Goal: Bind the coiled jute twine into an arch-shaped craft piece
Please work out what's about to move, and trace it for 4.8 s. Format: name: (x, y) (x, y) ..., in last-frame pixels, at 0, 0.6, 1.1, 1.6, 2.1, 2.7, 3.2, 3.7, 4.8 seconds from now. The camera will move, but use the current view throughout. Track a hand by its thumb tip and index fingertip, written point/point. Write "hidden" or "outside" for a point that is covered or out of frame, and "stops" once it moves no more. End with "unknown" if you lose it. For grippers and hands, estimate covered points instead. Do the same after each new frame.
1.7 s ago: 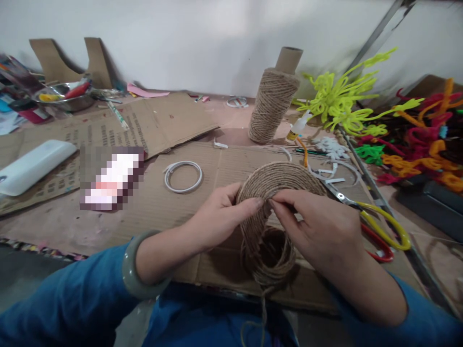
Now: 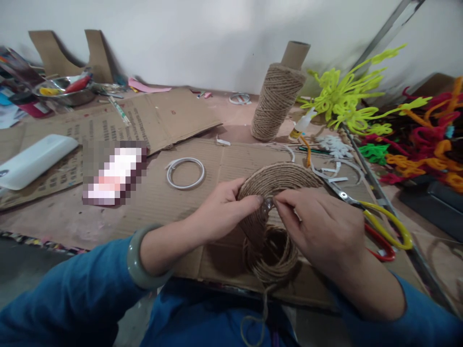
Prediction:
arch-shaped jute twine piece: (265, 181) (259, 180) (262, 183) (260, 182) (254, 188) (243, 198) (237, 192) (238, 194) (239, 200)
loose coil of jute twine: (271, 254) (271, 255) (271, 254) (272, 254) (273, 256) (270, 264) (270, 262) (271, 262) (273, 266)
left hand: (267, 206)/(268, 203) (264, 205)/(264, 196) (265, 208)/(267, 198) (272, 201)/(266, 198) (268, 204)/(270, 194) (258, 211)/(264, 202) (249, 199)/(262, 186) (253, 199)/(258, 190) (262, 208)/(267, 199)
right hand: (278, 201)/(278, 208) (275, 201)/(275, 199) (277, 199)/(280, 201) (278, 196)/(285, 189) (271, 192)/(288, 163) (262, 202)/(273, 174) (278, 196)/(277, 199) (269, 194)/(265, 198) (261, 196)/(274, 216)

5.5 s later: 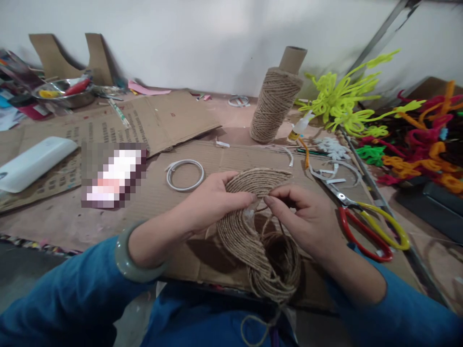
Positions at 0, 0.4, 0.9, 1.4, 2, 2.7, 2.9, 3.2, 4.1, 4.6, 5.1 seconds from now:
arch-shaped jute twine piece: (239, 197) (237, 201) (225, 195) (224, 195) (229, 186) (251, 182) (250, 181) (250, 182) (240, 169) (241, 175) (240, 177)
loose coil of jute twine: (276, 268) (275, 267) (266, 267) (265, 266) (270, 263) stops
left hand: (260, 203)/(266, 191) (259, 200)/(266, 189) (244, 177)/(250, 170) (244, 176)/(249, 167) (248, 169)/(243, 164) (253, 212)/(263, 189) (251, 211)/(261, 194) (248, 211)/(264, 194) (270, 189)/(267, 185) (271, 197)/(270, 192) (270, 200)/(266, 192)
right hand: (266, 198)/(264, 204) (266, 195)/(264, 200) (259, 219)/(251, 208) (257, 223)/(245, 209) (262, 210)/(256, 191) (279, 201)/(267, 181) (278, 202)/(265, 183) (278, 201)/(266, 182) (273, 198)/(265, 189) (268, 200)/(264, 203) (270, 199)/(265, 204)

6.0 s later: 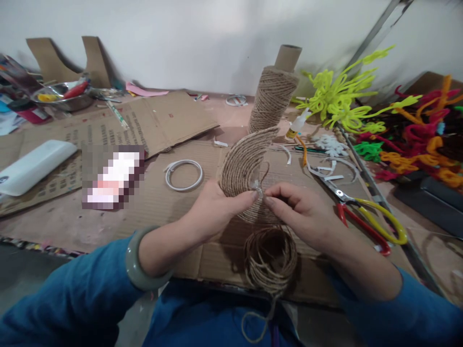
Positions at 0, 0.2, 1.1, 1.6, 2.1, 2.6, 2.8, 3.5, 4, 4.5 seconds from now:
arch-shaped jute twine piece: (237, 178) (235, 178) (246, 184) (230, 171) (237, 176) (238, 176) (248, 161) (242, 162) (244, 157) (241, 160)
left hand: (268, 194)/(260, 191) (265, 191)/(260, 187) (275, 207)/(274, 197) (256, 183)/(257, 174) (264, 194)/(267, 181) (260, 193)/(258, 182) (266, 189)/(261, 189) (270, 193)/(269, 183) (268, 190)/(264, 178) (269, 197)/(265, 181)
right hand: (264, 199)/(260, 206) (270, 189)/(261, 200) (279, 181)/(279, 187) (327, 164)/(322, 171) (287, 189)/(279, 179) (267, 203)/(265, 208) (268, 195)/(265, 202) (274, 199)/(265, 203) (271, 197)/(264, 202) (267, 202)/(259, 202)

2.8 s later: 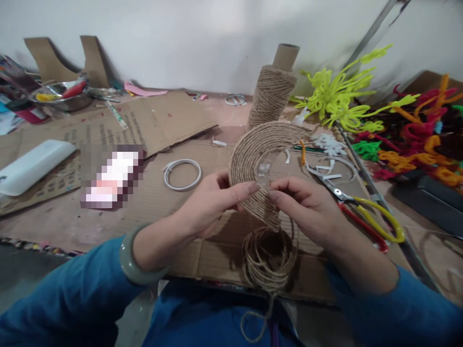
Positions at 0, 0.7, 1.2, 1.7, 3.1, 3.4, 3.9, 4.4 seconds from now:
arch-shaped jute twine piece: (246, 160) (239, 161) (242, 156) (239, 159) (244, 148) (244, 147) (245, 149) (248, 153)
left hand: (264, 188)/(259, 188) (268, 192)/(267, 182) (266, 189)/(261, 176) (266, 196)/(263, 180) (267, 189)/(264, 184) (261, 196)/(256, 188) (259, 197)/(256, 191) (264, 201)/(259, 191)

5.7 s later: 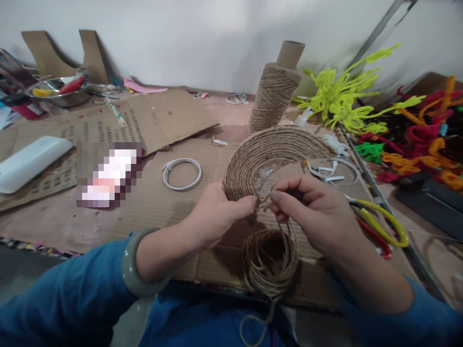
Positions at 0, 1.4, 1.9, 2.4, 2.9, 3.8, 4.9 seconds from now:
arch-shaped jute twine piece: (253, 154) (259, 164) (260, 166) (259, 167) (263, 174) (262, 178) (262, 183)
left hand: (260, 202)/(258, 199) (259, 205)/(257, 204) (257, 209)/(255, 208) (257, 210)/(256, 208) (256, 219)/(253, 213) (258, 222)/(259, 216) (265, 223)/(263, 216)
right hand: (269, 194)/(270, 197) (270, 193)/(263, 192) (269, 200)/(264, 203) (277, 205)/(269, 202) (280, 204)/(269, 208) (274, 205)/(268, 206) (268, 207)/(266, 206)

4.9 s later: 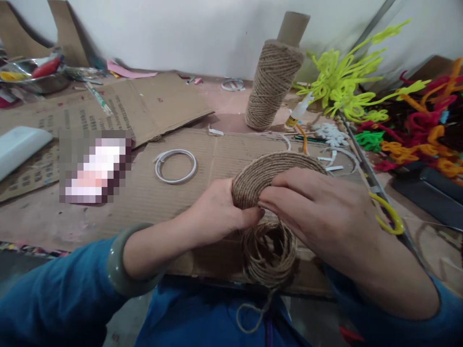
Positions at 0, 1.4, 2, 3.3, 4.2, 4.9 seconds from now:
arch-shaped jute twine piece: (260, 173) (255, 182) (251, 199) (250, 165) (247, 168) (247, 170)
left hand: (263, 215)/(261, 208) (258, 217)/(260, 211) (260, 217)/(262, 211) (257, 192)/(254, 184) (259, 184)/(254, 183) (258, 189)/(252, 187)
right hand: (267, 199)/(264, 197) (269, 188)/(264, 170) (265, 197)/(254, 178) (280, 182)/(274, 181) (267, 189)/(266, 187) (271, 187)/(272, 186)

